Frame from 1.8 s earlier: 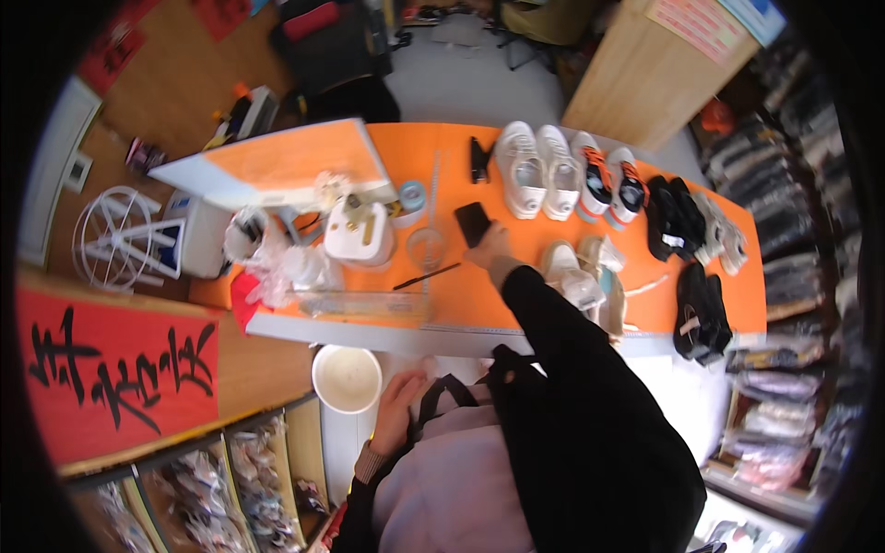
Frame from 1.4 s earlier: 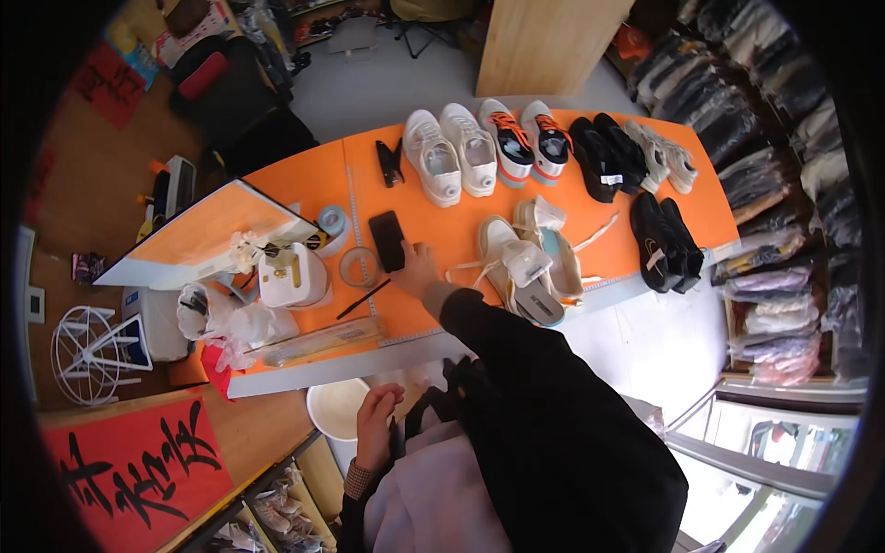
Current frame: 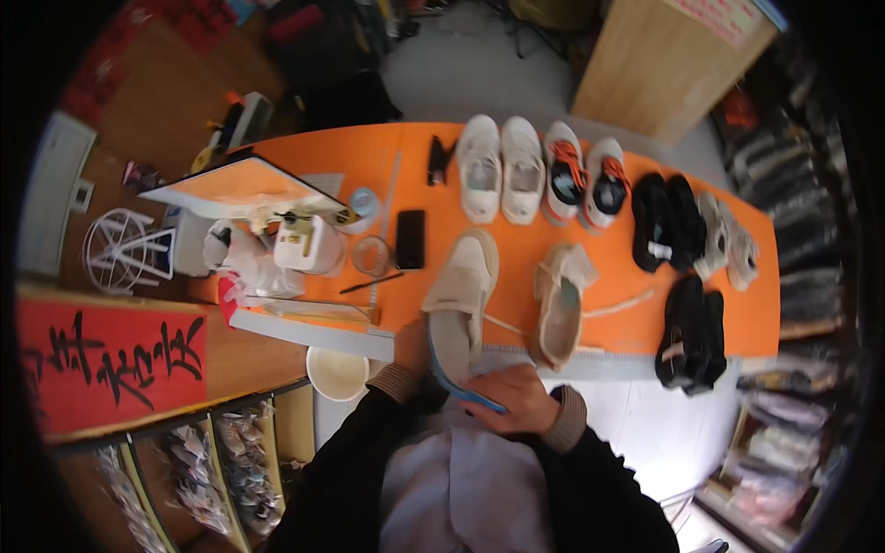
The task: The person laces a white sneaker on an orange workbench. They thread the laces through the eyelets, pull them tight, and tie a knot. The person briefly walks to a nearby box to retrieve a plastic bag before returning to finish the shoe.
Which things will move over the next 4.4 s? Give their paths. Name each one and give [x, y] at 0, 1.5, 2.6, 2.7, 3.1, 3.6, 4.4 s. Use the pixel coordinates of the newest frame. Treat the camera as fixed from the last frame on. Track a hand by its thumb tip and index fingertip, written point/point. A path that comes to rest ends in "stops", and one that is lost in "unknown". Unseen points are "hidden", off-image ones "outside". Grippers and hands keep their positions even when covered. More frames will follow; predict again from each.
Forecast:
cream-white sneaker: [462, 288] [429, 290] [458, 307] [463, 305] [458, 307] [446, 282] [456, 294]
gray insole with blue underside: [454, 353] [441, 297] [430, 286] [432, 285] [421, 279] [391, 209] [390, 185]
left hand: [440, 327]/[430, 319] [442, 340]/[452, 318] [436, 327]/[416, 288] [438, 324]/[420, 288] [434, 316]/[426, 292] [427, 290]/[436, 267] [409, 228]/[376, 162]
right hand: [468, 402]/[469, 384] [485, 309]/[486, 287] [482, 280]/[481, 273] [485, 276]/[488, 269] [480, 307]/[490, 290] [501, 290]/[484, 252] [489, 296]/[492, 279]

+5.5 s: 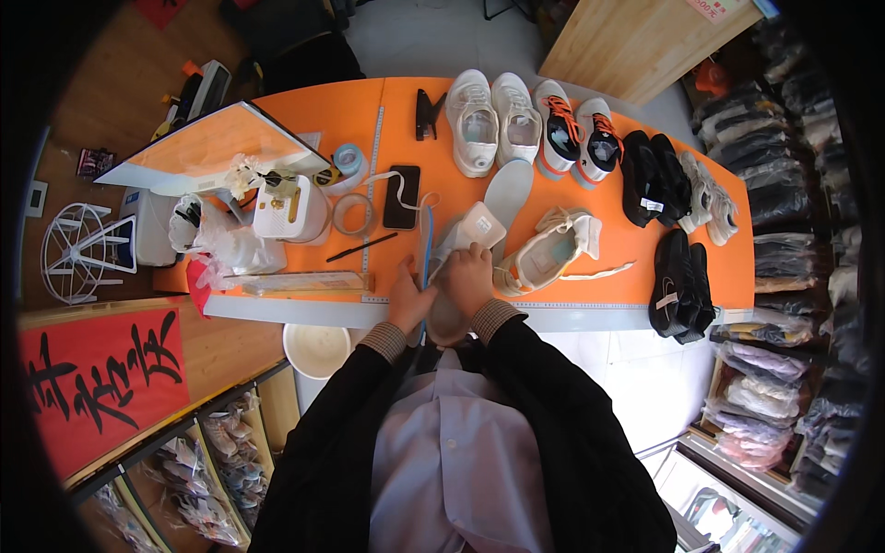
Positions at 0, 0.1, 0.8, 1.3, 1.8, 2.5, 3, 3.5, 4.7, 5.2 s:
gray insole with blue underside: [426, 252] [425, 251] [425, 254] [426, 254] [425, 252] [426, 254] [426, 254] [423, 256] [420, 347] [450, 289]
left hand: [431, 287]/[407, 256] [431, 287]/[408, 256] [431, 287]/[414, 259] [432, 287]/[415, 262] [432, 287]/[414, 263] [435, 290]/[413, 264] [435, 292]/[413, 265] [433, 291]/[413, 269] [436, 354]/[432, 346] [466, 316]/[454, 305]
right hand: [450, 269]/[457, 265] [449, 268]/[457, 264] [460, 239]/[461, 242] [465, 246]/[467, 247] [514, 187]/[510, 192] [485, 197]/[472, 170] [488, 200]/[486, 188] [497, 239]/[497, 220] [455, 260]/[457, 257] [460, 249]/[461, 246]

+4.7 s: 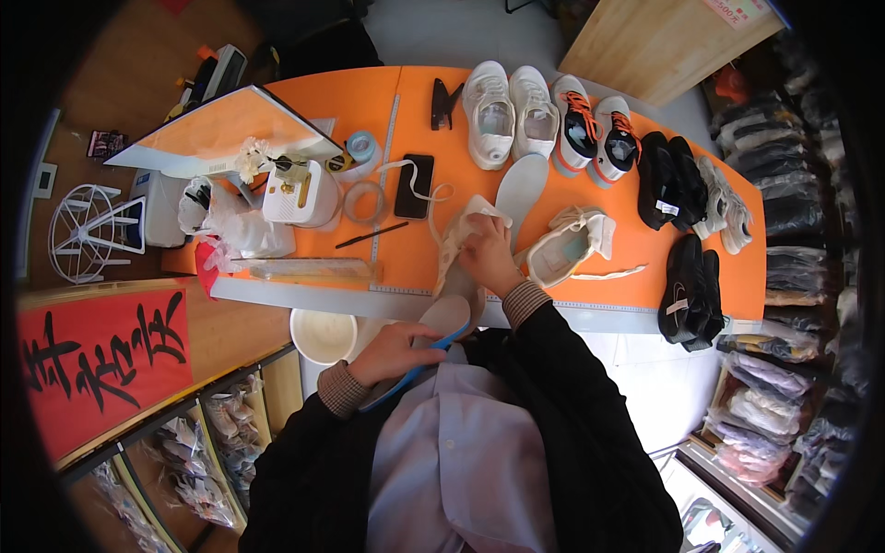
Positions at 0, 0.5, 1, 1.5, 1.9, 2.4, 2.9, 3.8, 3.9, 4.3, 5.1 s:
cream-white sneaker: [460, 263] [463, 253] [475, 252] [465, 265] [465, 265] [465, 265] [464, 263] [463, 255] stops
gray insole with blue underside: [426, 339] [460, 282] [457, 299] [405, 236] [411, 240] stops
gray insole with blue underside: [519, 194] [519, 194] [519, 194] [518, 199] [534, 173] [421, 204] [431, 349] [472, 259] stops
left hand: [441, 346]/[437, 338] [474, 309]/[462, 298] [461, 327]/[449, 297] [420, 269]/[400, 235] [446, 281]/[415, 232] [433, 254]/[405, 227] [442, 334]/[440, 336] [470, 272]/[467, 258] [472, 274]/[467, 257] [456, 295]/[460, 265] [469, 294]/[466, 282]
right hand: [465, 252]/[468, 249] [471, 242]/[473, 239] [488, 283]/[491, 269] [507, 207]/[509, 198] [536, 204]/[536, 189] [484, 280]/[482, 250] [483, 226]/[497, 238] [478, 256]/[489, 257] [477, 257]/[489, 258] [477, 257]/[487, 259] [480, 257]/[483, 239]

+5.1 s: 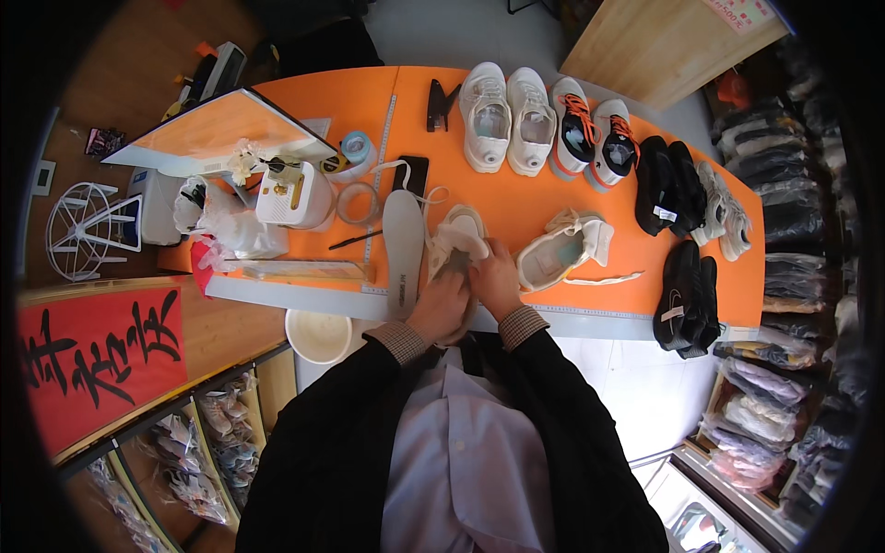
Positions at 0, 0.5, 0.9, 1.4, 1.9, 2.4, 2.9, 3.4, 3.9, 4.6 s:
cream-white sneaker: [455, 259] [454, 266] [452, 270] [452, 273] [461, 281] [465, 296] stops
clear plastic shoe stuffer: hidden hidden hidden hidden hidden hidden hidden hidden [562, 453] [588, 444]
clear plastic shoe stuffer with red print: hidden hidden hidden hidden hidden hidden hidden hidden [569, 450] [598, 429]
left hand: [462, 298]/[459, 286] [438, 259]/[433, 249] [447, 252]/[441, 243] [430, 197]/[436, 190] [443, 265]/[444, 219] [432, 231]/[433, 207] [517, 409]/[527, 402] [530, 427]/[538, 424] [523, 434]/[526, 430] [577, 430]/[572, 419]
right hand: [474, 261]/[476, 242] [453, 308]/[453, 301] [470, 285]/[470, 269] [479, 291]/[478, 266] [483, 318]/[489, 301] [551, 419]/[558, 414] [539, 473]/[530, 480] [549, 456]/[546, 459] [566, 448]/[564, 444] [578, 460]/[591, 443]

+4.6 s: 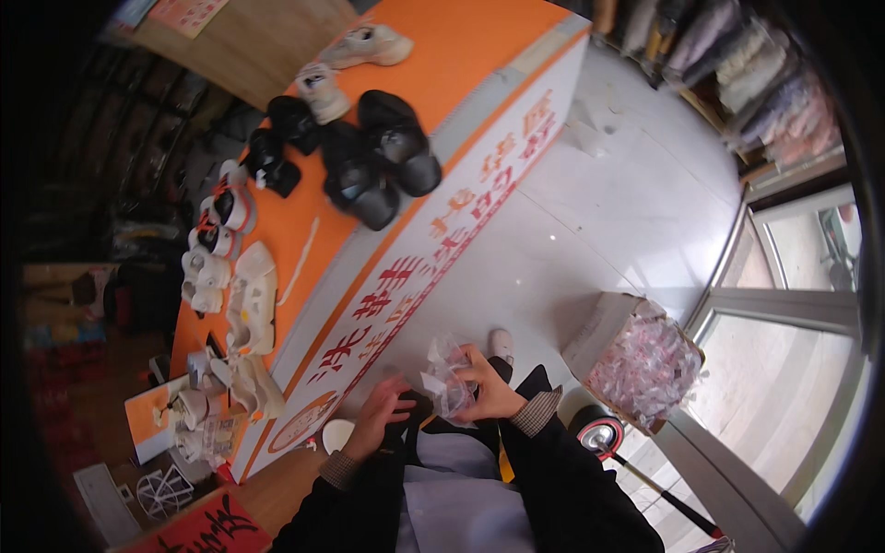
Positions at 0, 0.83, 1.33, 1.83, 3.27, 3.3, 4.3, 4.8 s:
cream-white sneaker: [253, 384] [253, 384] [250, 358] [239, 365] [253, 366] [251, 367] [247, 381] [272, 373]
clear plastic shoe stuffer: [447, 391] [242, 421] [255, 395] hidden hidden hidden hidden hidden
clear plastic shoe stuffer with red print: [447, 364] [232, 329] stops
left hand: [395, 395]/[404, 383] [250, 432]/[237, 418] [272, 418]/[260, 401] [274, 382]/[267, 372] [246, 367]/[254, 360] [241, 367]/[250, 359] [223, 380]/[223, 373] [272, 384]/[268, 379]
right hand: [457, 415]/[449, 386] [236, 350]/[228, 318] [268, 372]/[263, 365] [252, 374]/[244, 372] [279, 399]/[276, 389] [279, 399]/[276, 389] [269, 371]/[259, 362] [277, 355]/[269, 352]

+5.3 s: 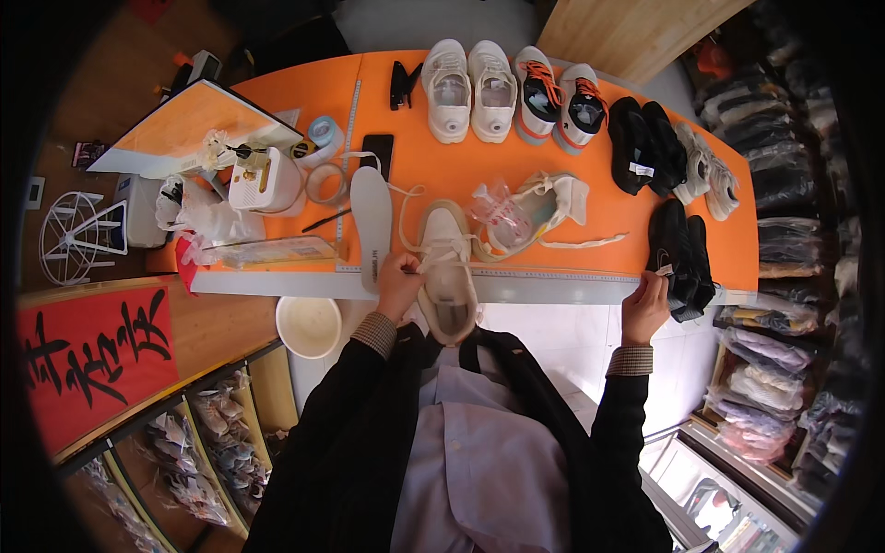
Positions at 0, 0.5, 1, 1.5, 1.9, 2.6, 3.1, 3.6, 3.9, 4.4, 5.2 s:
left hand: [421, 275]/[413, 270] [434, 255]/[426, 256] [426, 257]/[420, 254] [414, 248]/[407, 252] [427, 245]/[423, 257] [428, 271]/[423, 266] [423, 270]/[419, 261] [435, 262]/[433, 257] [432, 261]/[427, 264] [431, 253]/[424, 254] [439, 228]/[443, 236]
right hand: [645, 277]/[645, 274] [535, 284]/[536, 270] [461, 272]/[460, 263] [461, 273]/[460, 263] [460, 272]/[459, 260] [473, 278]/[473, 279] [503, 295]/[507, 301] [452, 318]/[459, 311] [450, 280]/[455, 266] [466, 292]/[467, 284] [468, 269]/[470, 257]

